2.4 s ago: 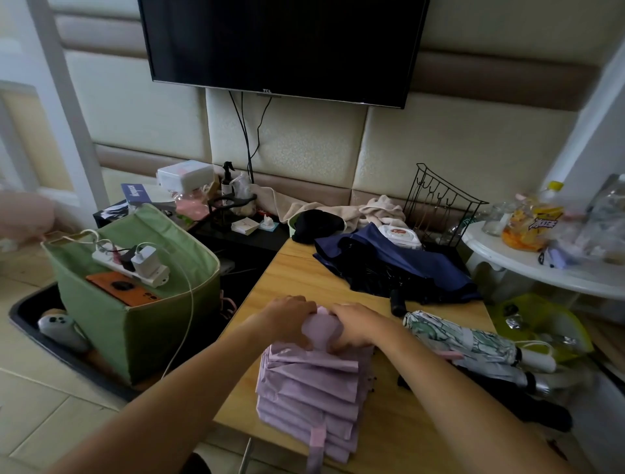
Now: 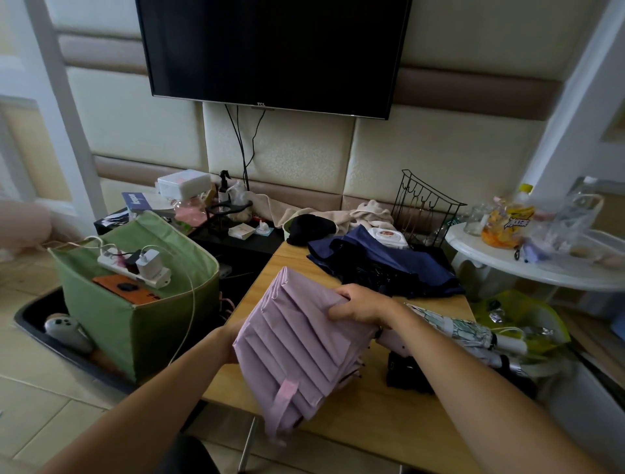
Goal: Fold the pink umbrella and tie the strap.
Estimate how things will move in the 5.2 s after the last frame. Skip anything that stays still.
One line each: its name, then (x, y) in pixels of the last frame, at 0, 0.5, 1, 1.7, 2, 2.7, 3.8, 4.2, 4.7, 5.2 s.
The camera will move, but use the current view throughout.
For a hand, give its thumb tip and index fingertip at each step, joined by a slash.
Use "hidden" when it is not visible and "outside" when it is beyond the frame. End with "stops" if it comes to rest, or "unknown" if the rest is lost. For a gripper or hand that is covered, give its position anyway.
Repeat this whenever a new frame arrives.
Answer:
pink folding umbrella: (303, 342) (298, 333) (303, 336) (299, 326) (294, 316) (294, 347) (296, 367) (300, 367) (292, 363) (297, 365)
right hand: (324, 314)/(323, 308) (318, 305)/(327, 303) (324, 311)/(336, 305) (323, 305)/(337, 298) (319, 303)/(331, 292) (313, 328)/(321, 314) (311, 350)/(311, 328) (327, 345)/(319, 334) (323, 355)/(325, 319) (326, 351)/(327, 337)

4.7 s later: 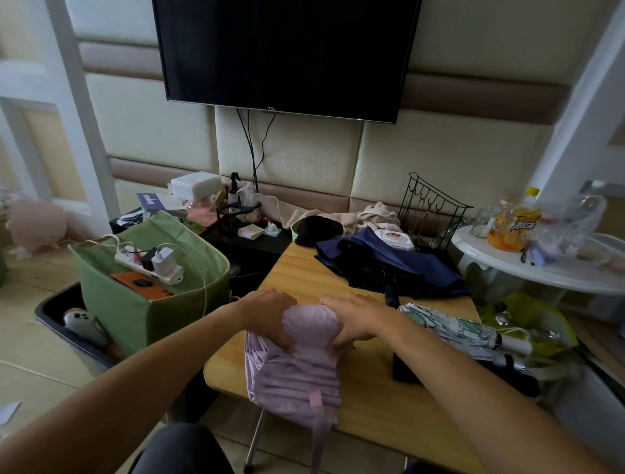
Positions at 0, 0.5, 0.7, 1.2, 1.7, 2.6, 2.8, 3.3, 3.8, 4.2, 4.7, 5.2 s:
pink folding umbrella: (301, 357) (306, 359) (305, 361) (308, 353) (308, 347) (313, 344) (309, 338) (308, 334) (322, 349) (312, 341) (322, 339) (321, 335)
left hand: (297, 349)/(292, 317) (297, 353)/(295, 328) (293, 351)/(295, 330) (307, 342)/(295, 318) (287, 345)/(297, 313) (297, 339)/(293, 313) (293, 330)/(287, 315) (284, 339)/(283, 325) (311, 351)/(310, 318) (297, 351)/(296, 335) (290, 348)/(305, 316) (290, 351)/(291, 338)
right hand: (332, 350)/(333, 316) (334, 347)/(335, 332) (339, 352)/(333, 342) (340, 349)/(332, 324) (343, 350)/(329, 338) (353, 350)/(348, 339) (335, 354)/(329, 319) (337, 345)/(337, 323) (353, 365)/(343, 354) (335, 363)/(334, 324) (353, 367)/(345, 350) (329, 370)/(336, 326)

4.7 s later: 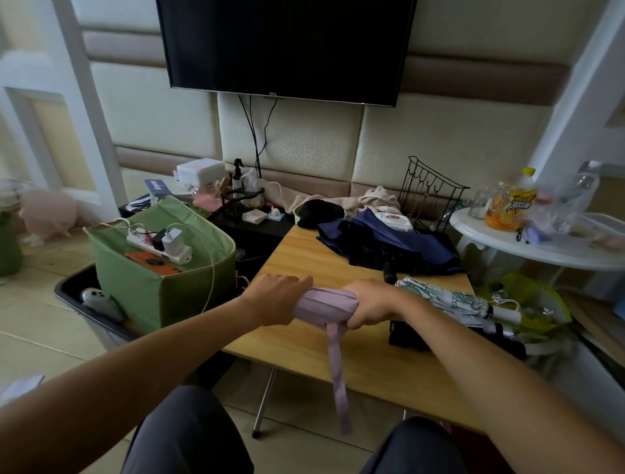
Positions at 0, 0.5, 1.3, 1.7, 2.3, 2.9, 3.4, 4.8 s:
pink folding umbrella: (322, 306) (321, 303) (322, 318) (325, 321) (321, 326) (327, 326) (320, 288) (324, 293)
left hand: (293, 316)/(307, 286) (293, 318)/(294, 306) (302, 329)/(296, 319) (297, 323)/(293, 313) (297, 347)/(297, 342) (325, 330)/(313, 310) (305, 309)/(300, 302) (332, 306)/(314, 291)
right hand: (351, 330)/(344, 316) (329, 334)/(335, 295) (338, 331)/(336, 308) (343, 333)/(324, 297) (338, 327)/(341, 315) (346, 330)/(335, 316) (334, 279)/(337, 296) (316, 278)/(321, 299)

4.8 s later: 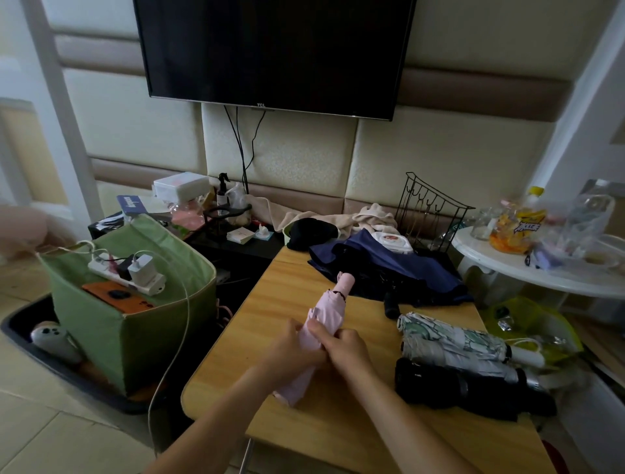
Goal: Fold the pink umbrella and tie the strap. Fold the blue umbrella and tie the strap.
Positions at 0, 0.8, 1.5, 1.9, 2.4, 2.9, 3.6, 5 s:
pink folding umbrella: (317, 332) (303, 327) (311, 321) (325, 333) (404, 343) (455, 354) stops
navy blue folding umbrella: (388, 267) (388, 267) (388, 267) (388, 267) (388, 267) (388, 267) (388, 268) (307, 336)
left hand: (327, 354)/(305, 334) (310, 334)/(319, 347) (316, 342)/(315, 322) (331, 323)/(333, 331) (407, 363)/(387, 345) (443, 366)/(441, 335) (403, 306)/(386, 293) (242, 322)/(261, 308)
right hand: (307, 319)/(314, 342) (316, 323)/(313, 326) (313, 317)/(315, 325) (326, 320)/(325, 320) (432, 311)/(435, 305) (471, 342)/(466, 354) (422, 309)/(425, 312) (421, 313)/(426, 313)

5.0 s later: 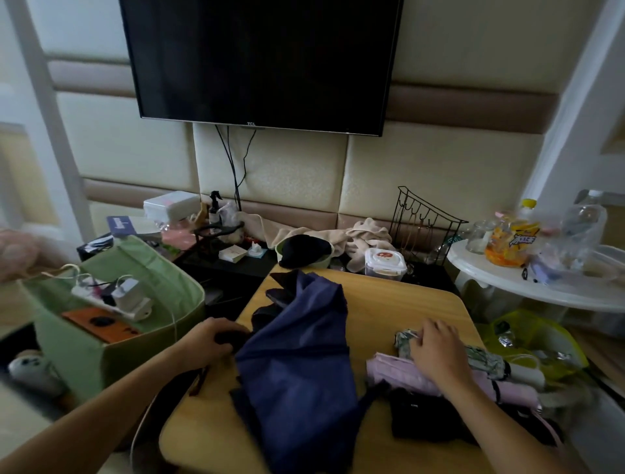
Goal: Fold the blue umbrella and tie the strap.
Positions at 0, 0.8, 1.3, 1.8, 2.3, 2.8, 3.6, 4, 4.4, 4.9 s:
navy blue folding umbrella: (298, 362) (299, 365) (300, 350) (292, 354) (290, 363) (290, 376) (294, 370) (293, 367) stops
left hand: (229, 349)/(249, 333) (238, 330)/(252, 322) (266, 353)/(274, 340) (230, 359)/(251, 335) (252, 360)/(258, 355) (268, 410)/(266, 418) (293, 411)/(288, 399) outside/(276, 444) (267, 393)/(266, 386) (273, 387)/(271, 387)
right hand: (416, 334)/(421, 333) (339, 390)/(312, 369) (319, 371)/(319, 339) (305, 366)/(313, 359) (324, 375)/(312, 353) (306, 397)/(316, 409) (313, 390)/(313, 394) (303, 384)/(303, 385) (313, 377)/(316, 374) (313, 379)/(313, 392)

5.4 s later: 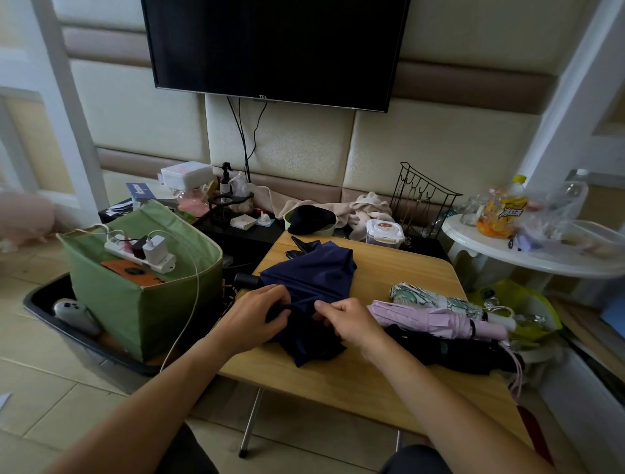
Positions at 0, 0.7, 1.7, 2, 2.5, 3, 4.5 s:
left hand: (287, 312)/(285, 310) (286, 308)/(284, 306) (282, 310)/(280, 308) (281, 309)/(279, 307) (283, 309)/(281, 305) (288, 311)/(276, 280) (290, 349)/(281, 353)
right hand: (317, 300)/(316, 319) (309, 305)/(321, 303) (312, 305)/(315, 304) (313, 302)/(314, 296) (313, 300)/(316, 299) (317, 297)/(318, 299) (327, 272)/(328, 268)

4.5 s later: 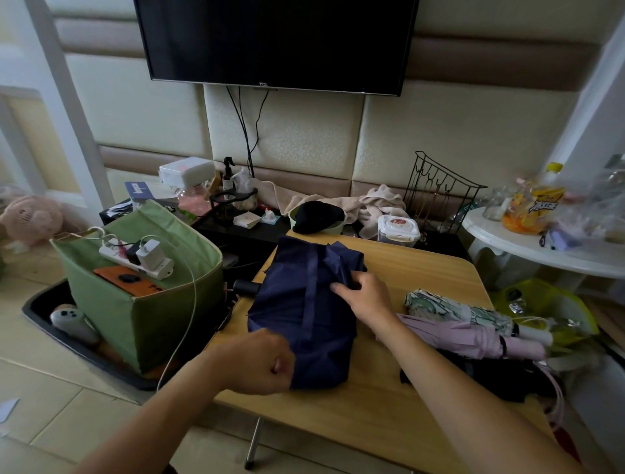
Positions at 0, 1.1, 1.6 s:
left hand: (290, 376)/(279, 380) (346, 398)/(351, 385) (328, 379)/(335, 349)
right hand: (333, 281)/(334, 276) (329, 312)/(330, 309) (326, 323)/(326, 316)

